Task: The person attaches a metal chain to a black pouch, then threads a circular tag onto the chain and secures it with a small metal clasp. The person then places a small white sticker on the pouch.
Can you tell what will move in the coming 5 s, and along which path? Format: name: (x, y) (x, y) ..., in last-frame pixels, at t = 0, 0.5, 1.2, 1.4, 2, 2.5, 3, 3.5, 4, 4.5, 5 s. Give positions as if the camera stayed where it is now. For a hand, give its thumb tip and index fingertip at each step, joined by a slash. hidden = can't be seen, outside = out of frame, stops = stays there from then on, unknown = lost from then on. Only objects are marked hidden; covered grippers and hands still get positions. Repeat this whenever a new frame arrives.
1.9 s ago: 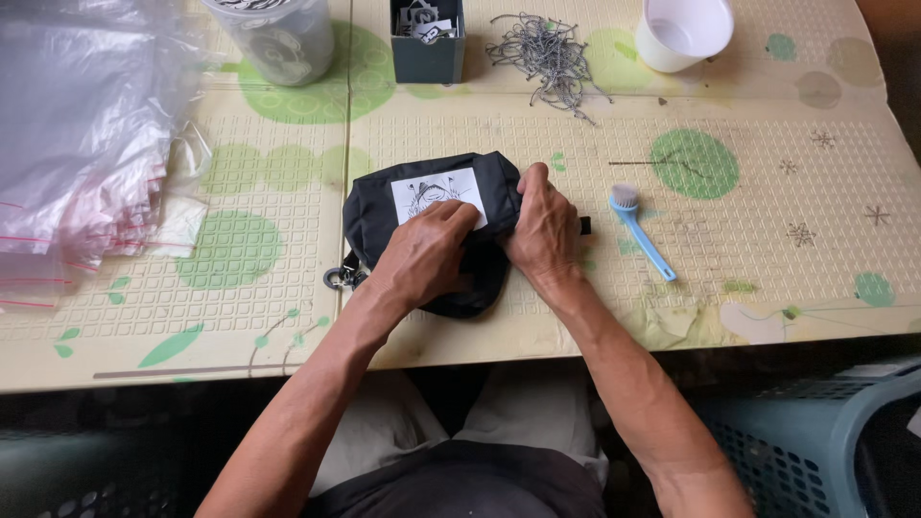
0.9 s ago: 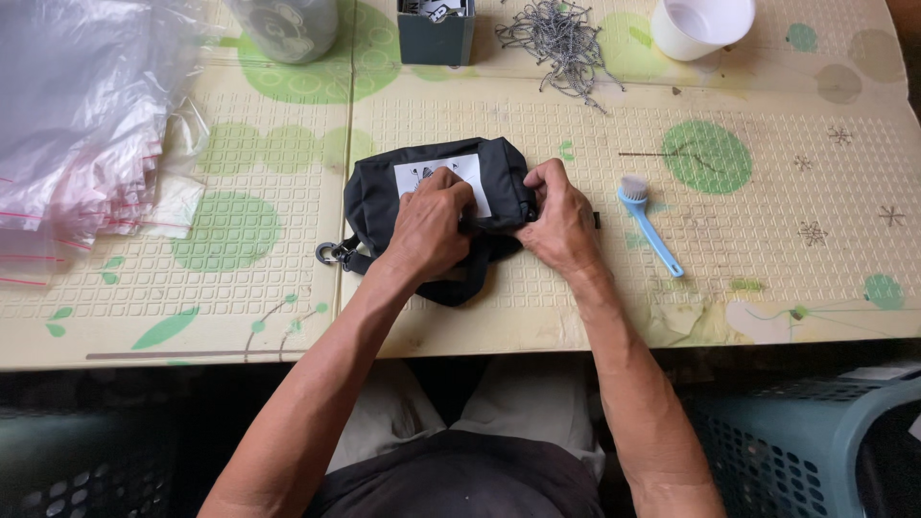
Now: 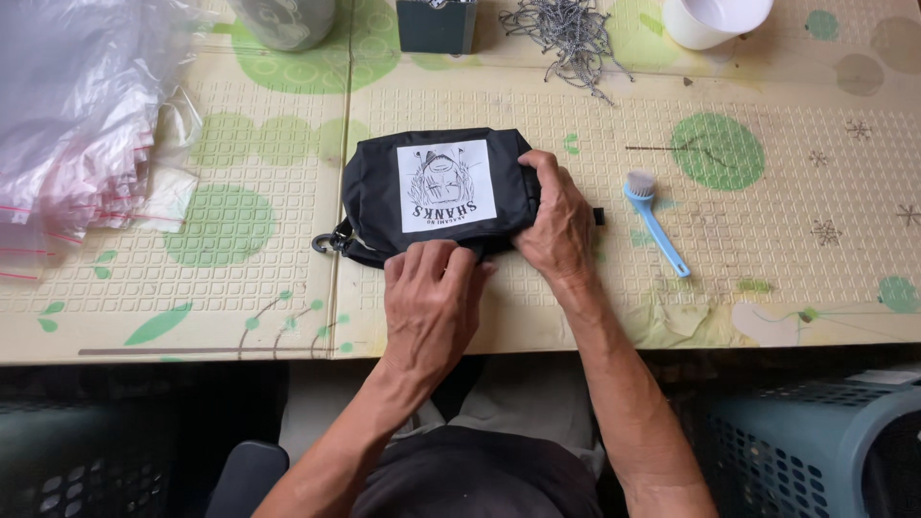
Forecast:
left hand: (489, 264)/(464, 277) (482, 264)/(493, 260) (505, 269)/(510, 255) (511, 264)/(507, 274) (548, 248)/(511, 249) (549, 226)/(515, 211) (558, 251)/(518, 207) (559, 232)/(517, 201) (560, 241)/(518, 221) (530, 295)/(489, 258) (391, 253)/(404, 226)
right hand: (512, 204)/(520, 158) (522, 214)/(522, 165) (520, 209)/(514, 146) (519, 213)/(514, 158) (500, 252)/(522, 171) (480, 181)/(495, 133) (501, 171)/(504, 131) (486, 185)/(491, 144) (469, 190)/(486, 150) (466, 212)/(487, 148) (459, 199)/(485, 168)

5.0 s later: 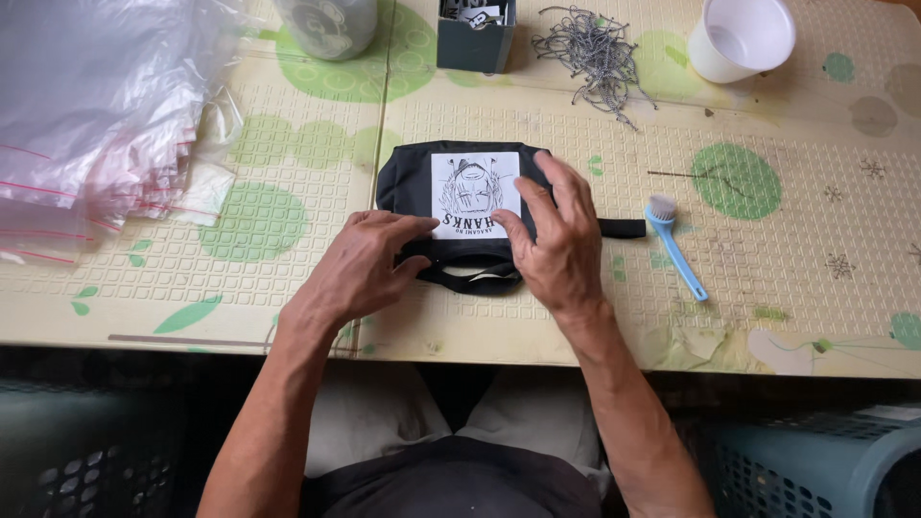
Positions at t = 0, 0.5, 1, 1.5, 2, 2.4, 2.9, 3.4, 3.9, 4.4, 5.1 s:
left hand: (419, 260)/(433, 235) (417, 238)/(421, 226) (417, 241)/(419, 234) (456, 265)/(455, 242) (497, 255)/(497, 250) (493, 254)/(491, 248) (496, 253)/(493, 247) (496, 262)/(495, 259) (493, 258)/(488, 255) (494, 257)/(487, 254) (499, 263)/(497, 258)
right hand: (490, 212)/(516, 183) (426, 257)/(444, 256) (482, 255)/(491, 260) (506, 264)/(536, 262) (539, 248)/(552, 251) (534, 272)/(549, 274) (547, 258)/(553, 259) (534, 252)/(545, 250) (527, 259)/(545, 252) (533, 254)/(549, 254) (540, 264)/(526, 269)

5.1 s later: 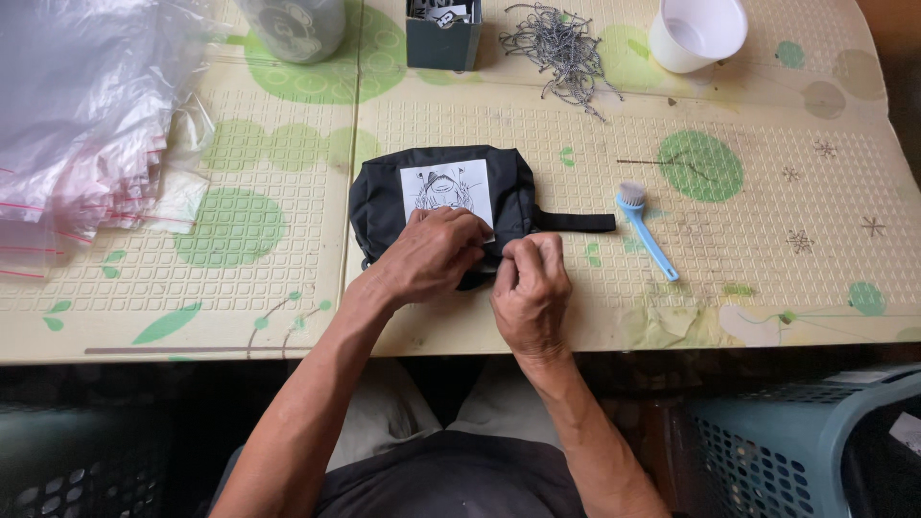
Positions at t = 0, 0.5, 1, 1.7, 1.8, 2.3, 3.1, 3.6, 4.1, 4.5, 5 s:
left hand: (480, 253)/(477, 249) (481, 250)/(478, 252) (476, 268)/(476, 252) (474, 266)/(474, 268) (471, 262)/(473, 265) (478, 261)/(496, 236) (524, 293)/(506, 201) (519, 288)/(509, 195) (538, 232)/(491, 204) (525, 132)/(499, 143) (514, 107)/(480, 133)
right hand: (519, 253)/(506, 258) (480, 259)/(497, 258) (499, 256)/(502, 260) (521, 257)/(525, 253) (516, 260)/(519, 256) (505, 252)/(500, 243) (549, 179)/(543, 184) (548, 73)/(556, 89) (571, 60)/(569, 69) (560, 92)/(554, 96) (581, 40)/(581, 51)

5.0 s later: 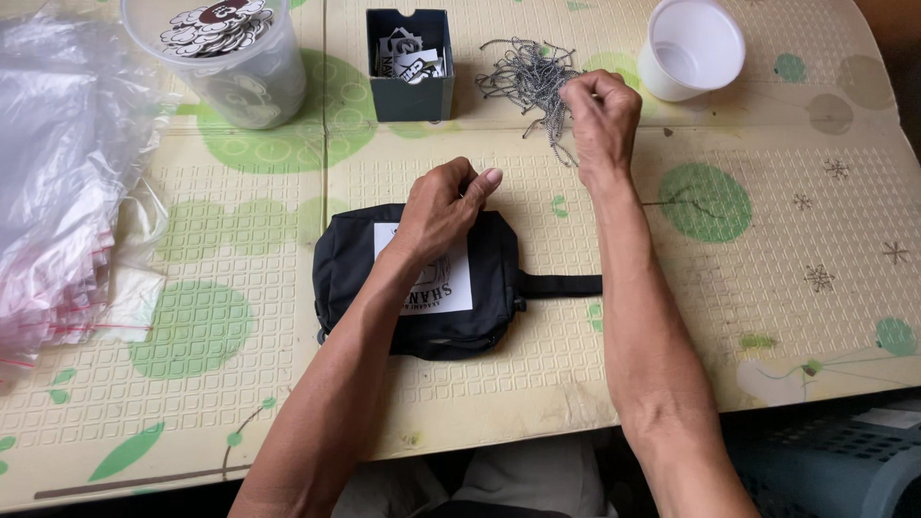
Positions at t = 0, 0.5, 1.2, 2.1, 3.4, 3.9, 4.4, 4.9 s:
thin gray chain: hidden (586, 78) (605, 61) (607, 113) (472, 182) (475, 172) (465, 175) (466, 178)
left hand: (497, 173)/(462, 201) (487, 162)/(471, 187) (485, 161)/(472, 184) (483, 161)/(473, 183) (479, 157)/(456, 156) (465, 148)/(437, 144) (462, 144)/(436, 143) (456, 142)/(431, 142)
right hand: (566, 89)/(567, 102) (583, 70)/(587, 70) (632, 49)/(629, 57) (622, 56)/(621, 74) (484, 147)/(471, 130) (474, 163)/(479, 151) (463, 159)/(463, 159) (443, 163)/(456, 144)

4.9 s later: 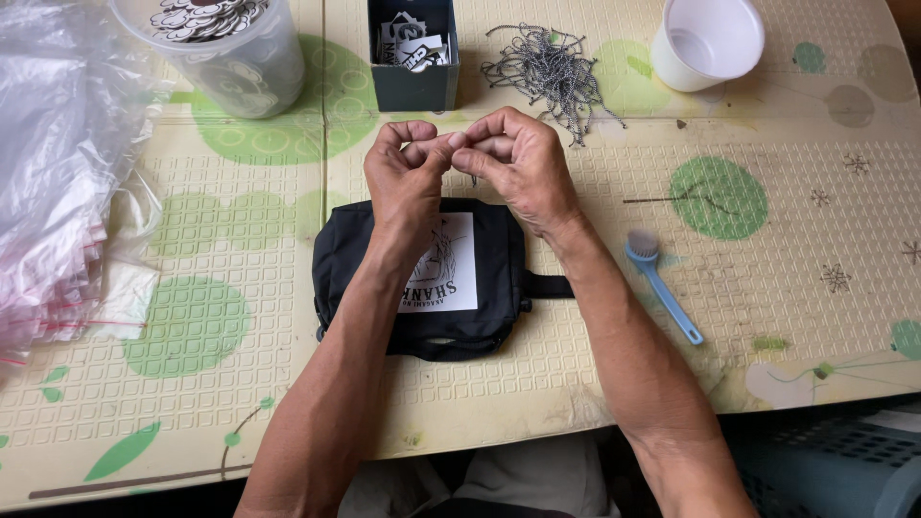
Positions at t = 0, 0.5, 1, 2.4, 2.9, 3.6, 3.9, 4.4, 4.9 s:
thin gray chain: (472, 170) (484, 155) (500, 144) (542, 345) (514, 361) (507, 361) (505, 360) hidden hidden
left hand: (463, 132)/(436, 132) (450, 128)/(423, 137) (462, 128)/(428, 124) (508, 317)/(500, 295) (499, 365)/(482, 353) (490, 361)/(478, 350) (491, 363)/(478, 343) (491, 364)/(493, 342) (490, 360)/(485, 342)
right hand: (448, 154)/(462, 134) (455, 139)/(456, 135) (479, 126)/(475, 133) (548, 351)/(550, 356) (523, 358)/(525, 366) (509, 357)/(512, 362) (508, 357)/(508, 358) stops

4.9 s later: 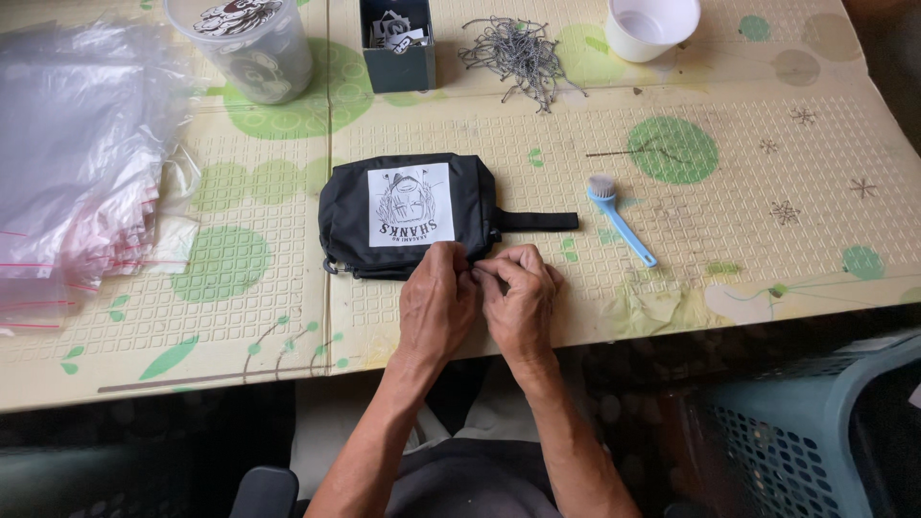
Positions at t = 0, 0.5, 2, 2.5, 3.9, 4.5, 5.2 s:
left hand: (465, 277)/(459, 259) (460, 272)/(476, 262) (474, 272)/(471, 245) (465, 268)/(460, 250) (461, 268)/(450, 250) (456, 271)/(447, 261) (482, 256)/(471, 243)

